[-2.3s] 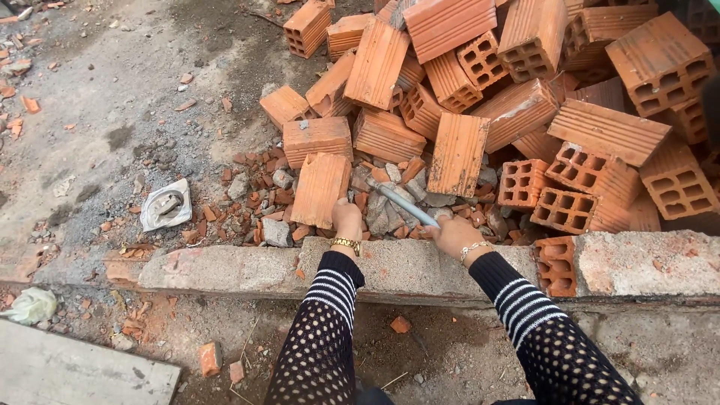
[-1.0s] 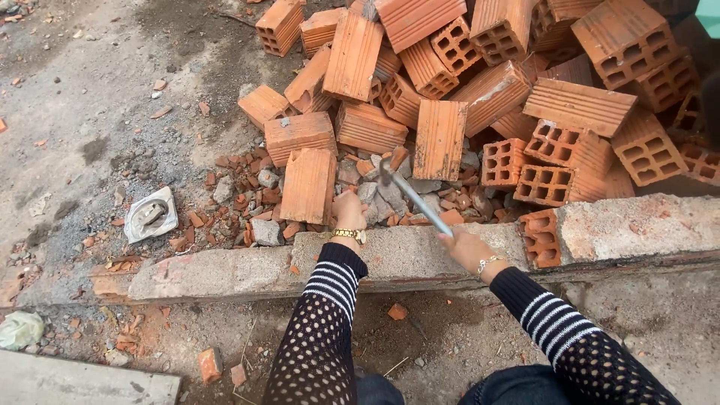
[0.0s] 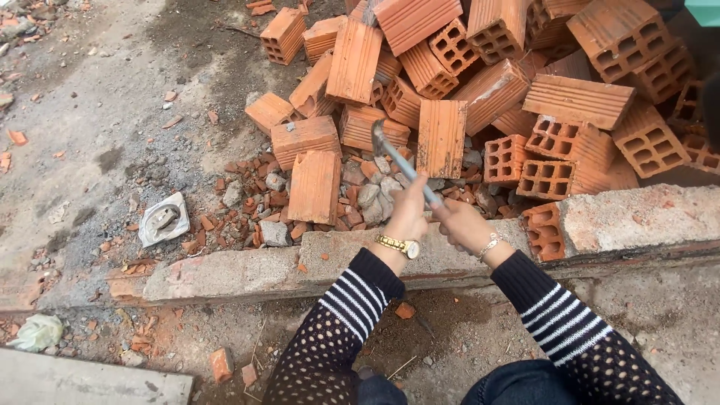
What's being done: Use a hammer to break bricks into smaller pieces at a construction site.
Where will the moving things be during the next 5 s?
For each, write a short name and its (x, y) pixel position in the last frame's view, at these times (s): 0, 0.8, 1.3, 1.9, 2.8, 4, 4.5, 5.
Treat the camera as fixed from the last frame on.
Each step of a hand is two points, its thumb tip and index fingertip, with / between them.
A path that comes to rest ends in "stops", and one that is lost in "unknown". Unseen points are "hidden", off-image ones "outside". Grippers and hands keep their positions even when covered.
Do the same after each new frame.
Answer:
claw hammer with grey metal handle: (404, 166) (387, 135) (411, 205) (384, 193) (416, 176) (410, 204) (421, 101) (403, 195)
left hand: (440, 161)/(404, 188) (429, 181)/(427, 187) (444, 220)/(447, 228) (418, 197)/(417, 208) (456, 193)/(456, 212) (437, 222)/(441, 238) (464, 180)/(455, 179) (428, 208)/(428, 223)
right hand: (435, 205)/(439, 219) (438, 201)/(431, 202) (435, 233)/(436, 248) (404, 232)/(405, 246) (445, 218)/(446, 225) (426, 249)/(426, 261) (437, 211)/(437, 190) (419, 232)/(420, 237)

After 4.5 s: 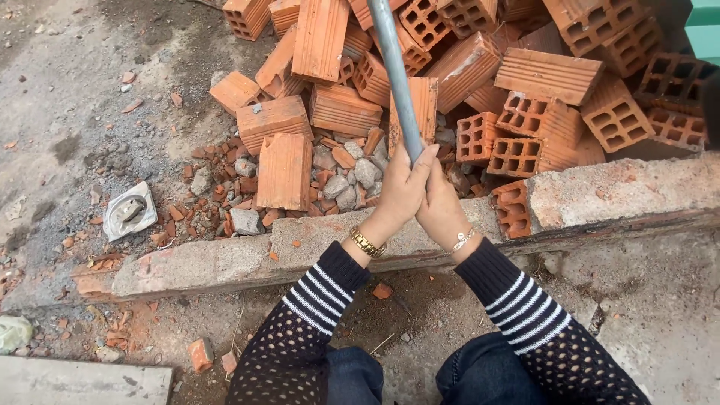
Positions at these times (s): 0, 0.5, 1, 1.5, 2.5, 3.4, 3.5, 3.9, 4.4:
claw hammer with grey metal handle: (395, 68) (384, 169) (381, 148) (374, 83) (354, 179) (377, 119) (392, 56) (385, 173) (379, 63)
left hand: (441, 149)/(432, 149) (408, 181)/(409, 197) (419, 174)/(411, 182) (419, 143)/(414, 153) (387, 188)/(385, 200) (412, 141)/(412, 157) (425, 117)/(431, 128) (408, 189)/(410, 199) (419, 147)/(416, 144)
right hand: (415, 181)/(415, 160) (401, 205)/(402, 211) (406, 204)/(405, 210) (408, 182)/(411, 178) (376, 217)/(381, 227) (407, 179)/(409, 186) (413, 158)/(412, 144) (401, 219)/(401, 220) (398, 178)/(403, 159)

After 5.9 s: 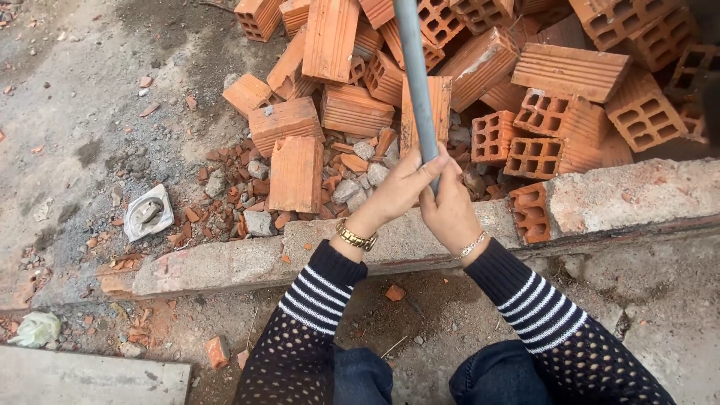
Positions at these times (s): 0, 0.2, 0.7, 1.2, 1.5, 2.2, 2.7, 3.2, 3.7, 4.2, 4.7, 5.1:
claw hammer with grey metal handle: (414, 62) (411, 186) (412, 53) (384, 153) (388, 101) (399, 181) (399, 184) (413, 166) (379, 177) (391, 24) (363, 149) (388, 114)
left hand: (451, 158)/(459, 155) (441, 218)/(444, 225) (439, 167)/(444, 162) (409, 168)/(423, 181) (417, 160)/(429, 172) (409, 184)/(418, 205) (411, 194)/(415, 200) (398, 172)/(383, 162) (317, 181)/(312, 177) (316, 193)/(310, 188) (319, 184)/(318, 181) (406, 194)/(407, 198)
right hand: (423, 182)/(433, 158) (417, 233)/(424, 243) (423, 182)/(425, 148) (417, 201)/(424, 211) (416, 191)/(428, 192) (415, 211)/(415, 223) (412, 207)/(414, 219) (433, 200)/(427, 195) (391, 213)/(404, 229) (394, 119)/(400, 108) (400, 168)/(408, 193) (416, 173)/(432, 176)

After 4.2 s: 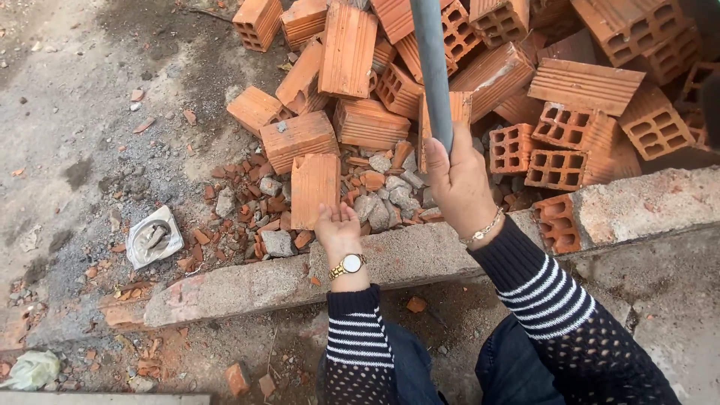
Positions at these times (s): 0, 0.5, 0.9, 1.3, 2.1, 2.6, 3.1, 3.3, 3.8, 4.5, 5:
claw hammer with grey metal handle: (430, 45) (384, 165) (403, 128) (413, 140) (423, 139) (417, 197) (537, 72) (423, 151) (472, 83) (389, 173) (356, 83)
left hand: (326, 208)/(320, 203) (332, 199)/(329, 196) (417, 205)/(417, 208) (417, 195)/(428, 204) (363, 207)/(366, 214) (351, 207)/(355, 211) (348, 208)/(351, 212) (349, 207)/(352, 210) (360, 207)/(365, 208) (321, 210)/(325, 214) (327, 209)/(331, 212)
right hand: (434, 140)/(433, 128) (425, 184)/(431, 207) (436, 187)/(449, 188) (444, 169)/(446, 193) (457, 171)/(458, 197) (441, 232)/(451, 234) (531, 102)/(515, 108) (460, 210)/(466, 218) (507, 136)/(479, 159) (437, 187)/(448, 204) (392, 141)/(397, 144)

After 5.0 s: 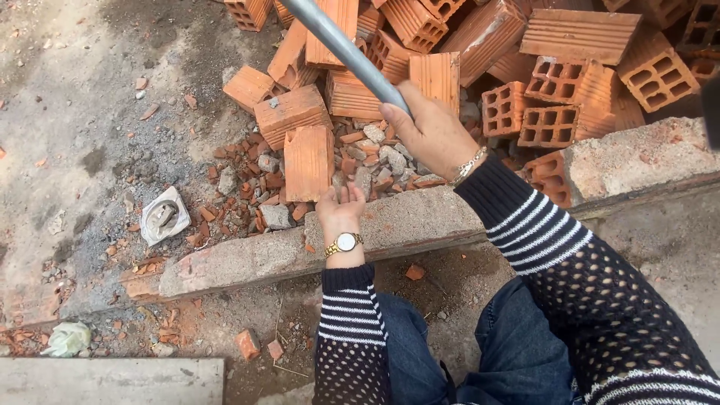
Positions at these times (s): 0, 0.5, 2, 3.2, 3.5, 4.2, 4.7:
claw hammer with grey metal handle: (341, 47) (385, 129) (399, 168) (442, 31) (396, 156) (410, 160) (390, 52)
left hand: (330, 186)/(334, 189) (340, 178)/(346, 180) (323, 181)/(326, 181) (465, 166)/(441, 142) (453, 167)/(426, 180) (443, 179)/(430, 187) (496, 168)/(438, 127)
right hand: (381, 106)/(388, 110) (428, 153)/(434, 173) (414, 183)/(422, 197) (442, 118)/(446, 121) (410, 159)/(416, 166) (422, 151)/(427, 134) (444, 174)/(450, 176)

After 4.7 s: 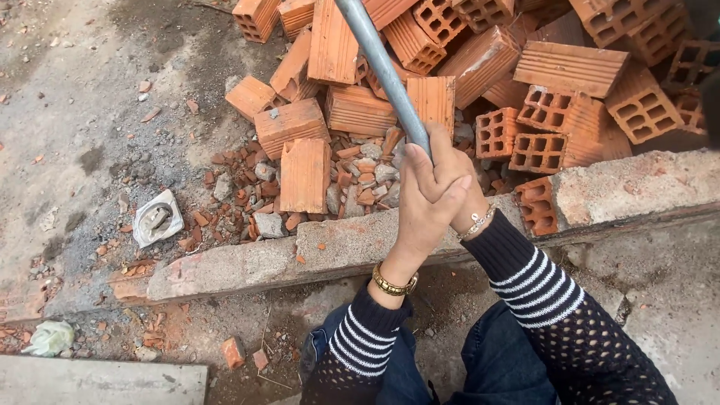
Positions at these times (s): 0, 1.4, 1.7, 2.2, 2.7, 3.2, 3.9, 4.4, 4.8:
claw hammer with grey metal handle: (382, 68) (383, 172) (386, 169) (376, 172) (381, 161) (385, 175) (370, 60) (371, 154) (394, 171)
left hand: (477, 183)/(424, 142) (400, 186)/(401, 189) (398, 177)/(395, 180) (390, 211)/(381, 207) (377, 208)/(366, 206) (390, 197)/(393, 201) (384, 186)/(380, 178) (425, 176)/(409, 170) (425, 198)/(417, 200)
right hand: (433, 187)/(439, 189) (420, 209)/(423, 213) (415, 237)/(401, 238) (369, 235)/(362, 219) (363, 197)/(359, 195) (396, 181)/(397, 200) (391, 142)/(399, 147) (407, 193)/(408, 201) (408, 201)/(408, 189)

